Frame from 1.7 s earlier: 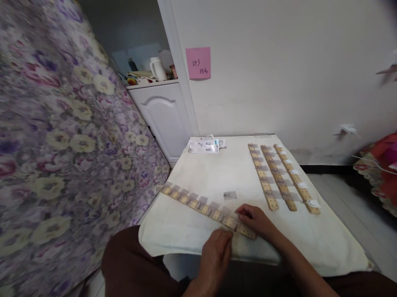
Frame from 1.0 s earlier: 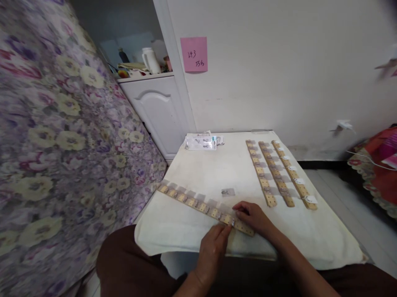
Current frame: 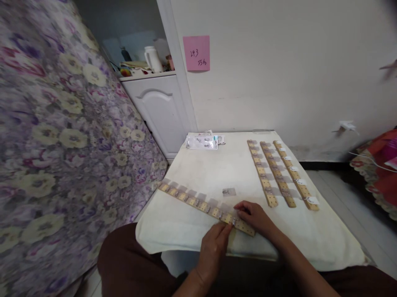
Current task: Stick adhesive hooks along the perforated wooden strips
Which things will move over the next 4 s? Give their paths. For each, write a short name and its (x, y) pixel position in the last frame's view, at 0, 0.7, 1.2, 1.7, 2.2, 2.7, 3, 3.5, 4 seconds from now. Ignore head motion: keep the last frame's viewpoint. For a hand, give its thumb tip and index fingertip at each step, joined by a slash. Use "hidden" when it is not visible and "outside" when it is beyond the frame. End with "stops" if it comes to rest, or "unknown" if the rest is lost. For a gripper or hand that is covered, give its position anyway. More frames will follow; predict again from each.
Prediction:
clear adhesive hook: (229, 191) (229, 191) (229, 191) (229, 192) (228, 192) (255, 210) (253, 222) stops
left hand: (227, 235)/(234, 224) (227, 234)/(234, 224) (225, 235)/(234, 225) (223, 238)/(232, 227) (223, 238)/(231, 230) (222, 238)/(231, 231) (231, 253)/(243, 244) (237, 249)/(249, 233) (237, 248)/(250, 232)
right hand: (239, 213)/(235, 210) (237, 216)/(235, 211) (237, 214)/(236, 210) (239, 195)/(236, 190) (236, 194)/(235, 193) (254, 199)/(254, 202) (251, 212)/(253, 216) stops

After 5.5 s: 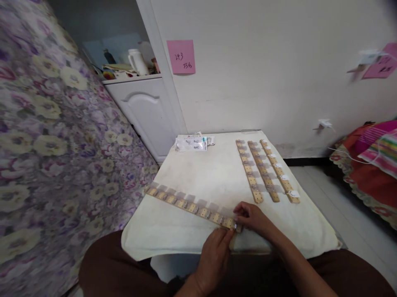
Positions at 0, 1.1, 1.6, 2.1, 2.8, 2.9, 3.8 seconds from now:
left hand: (226, 246)/(236, 231) (227, 248)/(236, 237) (199, 257)/(205, 251) (197, 262)/(203, 264) (193, 262)/(202, 260) (193, 262)/(201, 261) (164, 252)/(171, 246)
right hand: (237, 220)/(236, 214) (240, 215)/(238, 210) (248, 220)/(248, 220) (242, 220)/(243, 222) (239, 233)/(241, 225) (239, 233)/(241, 225) (190, 219)/(192, 208)

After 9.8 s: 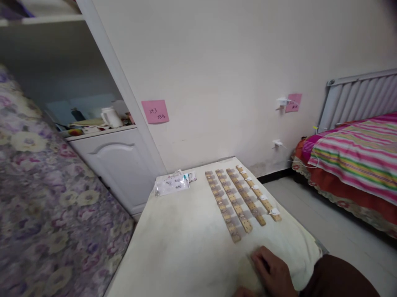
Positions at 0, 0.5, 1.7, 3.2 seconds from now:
right hand: (253, 257)/(255, 264) (266, 245)/(276, 211) (254, 249)/(251, 243) (235, 243)/(235, 236)

